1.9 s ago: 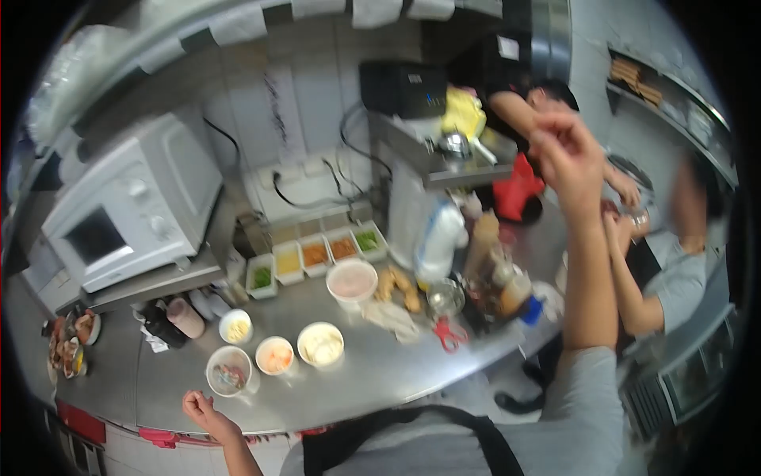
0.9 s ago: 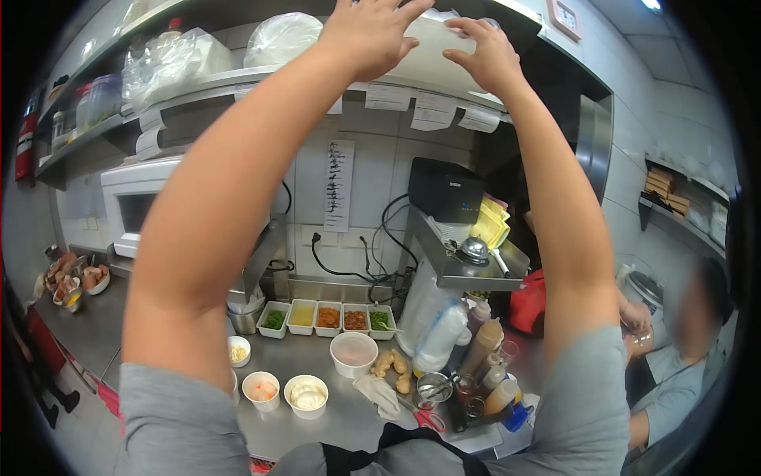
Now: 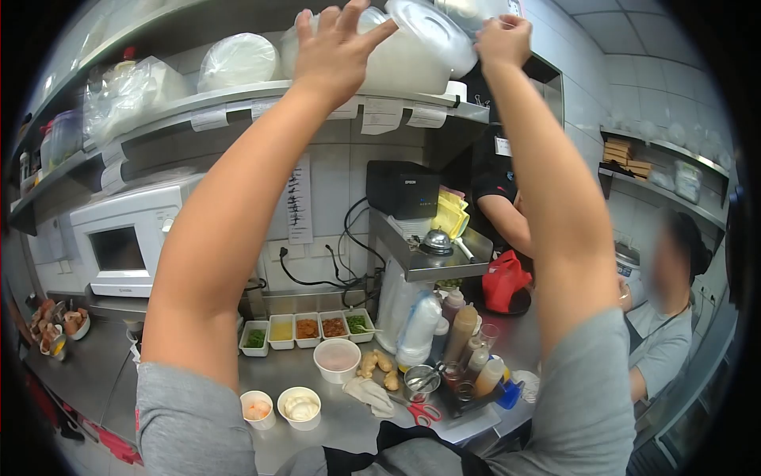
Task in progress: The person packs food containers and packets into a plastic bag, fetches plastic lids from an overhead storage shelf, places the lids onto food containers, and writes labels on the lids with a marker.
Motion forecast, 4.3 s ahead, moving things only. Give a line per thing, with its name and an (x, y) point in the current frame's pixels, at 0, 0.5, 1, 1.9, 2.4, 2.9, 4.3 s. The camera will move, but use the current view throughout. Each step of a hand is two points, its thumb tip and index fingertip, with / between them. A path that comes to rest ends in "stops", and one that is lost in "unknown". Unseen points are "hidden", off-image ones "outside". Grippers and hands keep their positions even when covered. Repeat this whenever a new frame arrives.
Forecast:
translucent plastic bin of lids: (375, 59) (357, 58) (345, 61) (382, 67) (377, 73) (322, 52) (366, 55)
large clear plastic lid: (430, 36) (375, 121) (382, 137) (503, 74) hidden hidden hidden
left hand: (370, 37)/(392, 11) (370, 57)/(354, 42) (321, 69)/(353, 84) (373, 67)/(356, 26) (374, 92)/(364, 48) (252, 52)/(239, 39) (385, 23)/outside
right hand: (489, 19)/(501, 21) (420, 29)/(423, 27) (405, 44)/(419, 39) (522, 54)/(536, 40) (411, 7)/outside (468, 44)/(493, 47) (396, 20)/outside

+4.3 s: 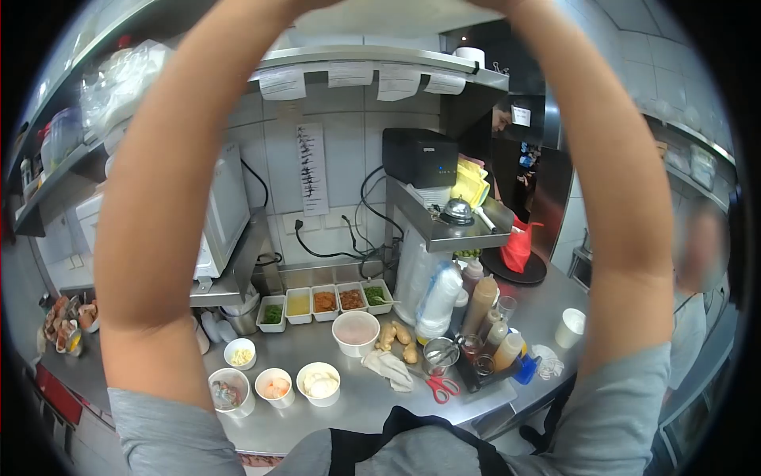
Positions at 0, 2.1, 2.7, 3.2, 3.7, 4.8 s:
translucent plastic bin of lids: (386, 14) hidden hidden hidden hidden (380, 35)
small clear plastic lid: hidden hidden (275, 379) (287, 402) (280, 398) (278, 402)
small paper cup of orange food: (275, 387) (275, 387) (277, 382) (289, 405) (281, 401) (279, 406)

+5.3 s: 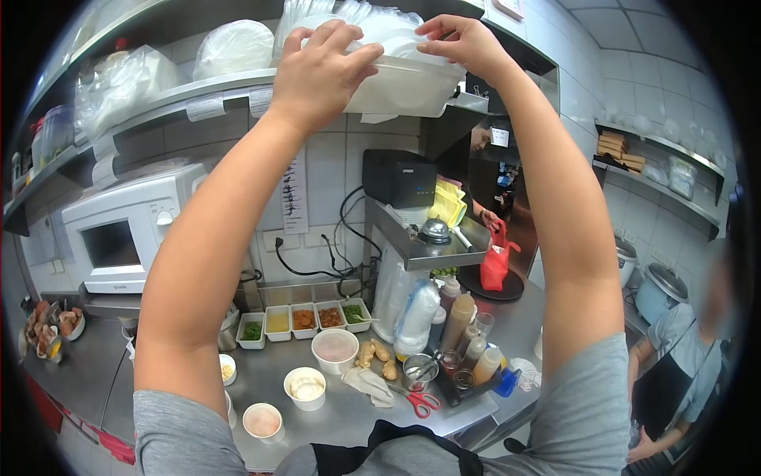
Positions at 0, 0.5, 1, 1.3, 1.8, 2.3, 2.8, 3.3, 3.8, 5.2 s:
translucent plastic bin of lids: (383, 74) (382, 76) (384, 83) (379, 85) (362, 93) (358, 97) (365, 97) (379, 93) (378, 98) (406, 61)
left hand: (369, 65)/(377, 47) (372, 63)/(379, 49) (371, 80)/(378, 66) (371, 100)/(376, 88) (353, 113)/(361, 103) (345, 118)/(352, 106) (346, 117)/(354, 105) (352, 101)/(361, 84) (358, 106)/(363, 92) (375, 18)/(377, 5)
right hand: (423, 45)/(422, 33) (419, 32)/(423, 23) (420, 23)/(417, 22) (412, 26)/(413, 31) (411, 33)/(400, 25) (411, 37)/(406, 31) (415, 36)/(402, 34) (418, 21)/(414, 9) (416, 10)/outside (539, 138)/(541, 124)

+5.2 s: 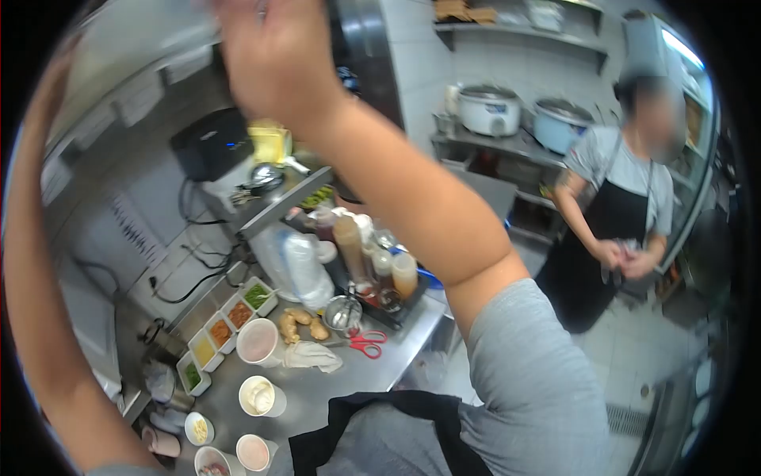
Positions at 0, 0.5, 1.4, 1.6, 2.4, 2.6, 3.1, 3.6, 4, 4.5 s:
medium clear plastic lid: hidden (402, 342) (250, 401) (250, 400) (275, 393) (274, 391) (257, 395) (229, 411) stops
paper cup of white food: (260, 396) (260, 396) (258, 399) (259, 398) (284, 390) (283, 390) (262, 395) (233, 413) stops
large white lidded tub of pinkish food: (260, 342) (260, 342) (260, 342) (260, 342) (260, 342) (260, 342) (260, 343) (268, 372) (290, 394) (296, 399)
right hand: (228, 7)/outside (417, 349)/(401, 339) (266, 411)/(248, 407) (266, 402)/(247, 392) (278, 384)/(264, 374) (273, 385)/(266, 373) (268, 344)/(279, 350) (287, 366)/(292, 373) (303, 387)/(302, 373) (375, 329)/(373, 328)

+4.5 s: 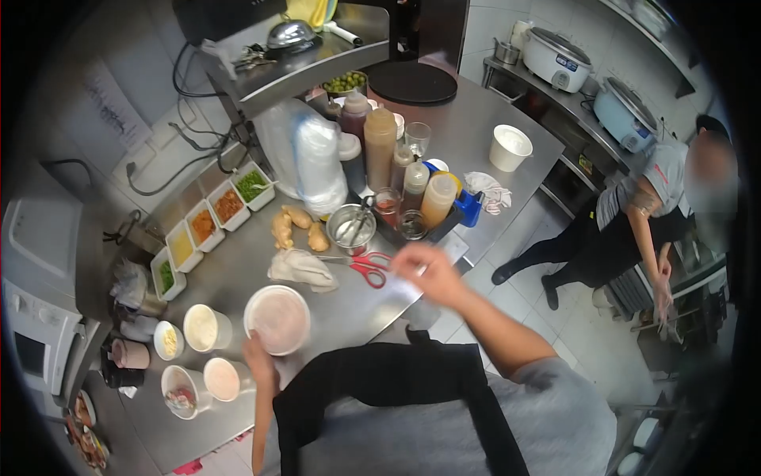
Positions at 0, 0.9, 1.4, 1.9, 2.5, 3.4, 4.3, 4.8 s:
large white lidded tub of pinkish food: (278, 320) (285, 317) (348, 328) (327, 309) (320, 313) stops
strip of clear tape: hidden hidden hidden hidden hidden (521, 251) (437, 299) (325, 314)
left hand: (253, 333)/(260, 334) (261, 323)/(261, 317) (314, 326)/(318, 314) (293, 307)/(296, 298) (446, 262)/(450, 256) (484, 208)/(483, 215) (365, 287)/(352, 287) (298, 338)/(278, 338)
right hand: (398, 270)/(395, 267) (486, 176)/(480, 171) (326, 306)/(320, 301) (352, 324)/(333, 320) (469, 186)/(469, 187) (546, 279)/(542, 265) (465, 299)/(457, 293) (354, 295)/(352, 282)

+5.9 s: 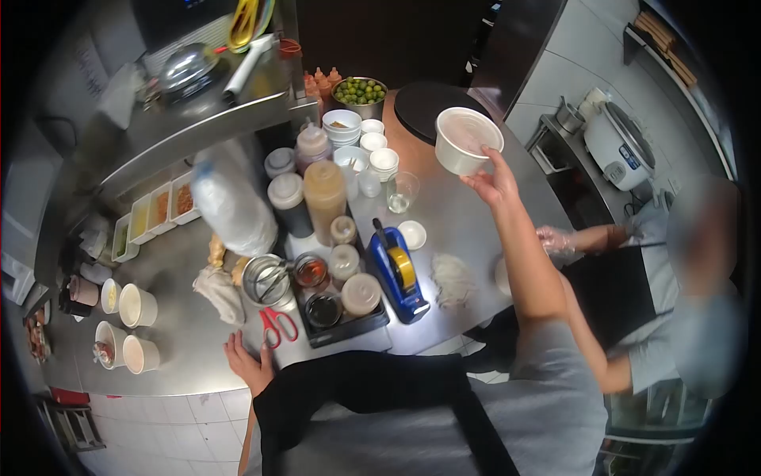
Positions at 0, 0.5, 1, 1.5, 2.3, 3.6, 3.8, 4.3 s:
large white lidded tub of pinkish food: (467, 140) (453, 108) (450, 112) (450, 112) (450, 112) (442, 185) (433, 181) (428, 175)
crumpled white wiping cloth: (453, 281) (453, 281) (453, 281) (453, 281) (453, 281) (491, 203) (482, 206) (474, 223)
left hand: (262, 346)/(238, 331) (269, 339)/(242, 326) (263, 344)/(238, 329) (263, 343)/(239, 332) (451, 228)/(435, 198) (436, 188)/(434, 191) (429, 187)/(426, 188) (425, 182)/(421, 183)
right hand: (481, 149)/(477, 148) (458, 115)/(459, 117) (461, 146)/(460, 140) (429, 248)/(424, 240) (469, 247)/(469, 241) (501, 188)/(500, 183) (489, 203)/(495, 196) (483, 221)/(489, 211)

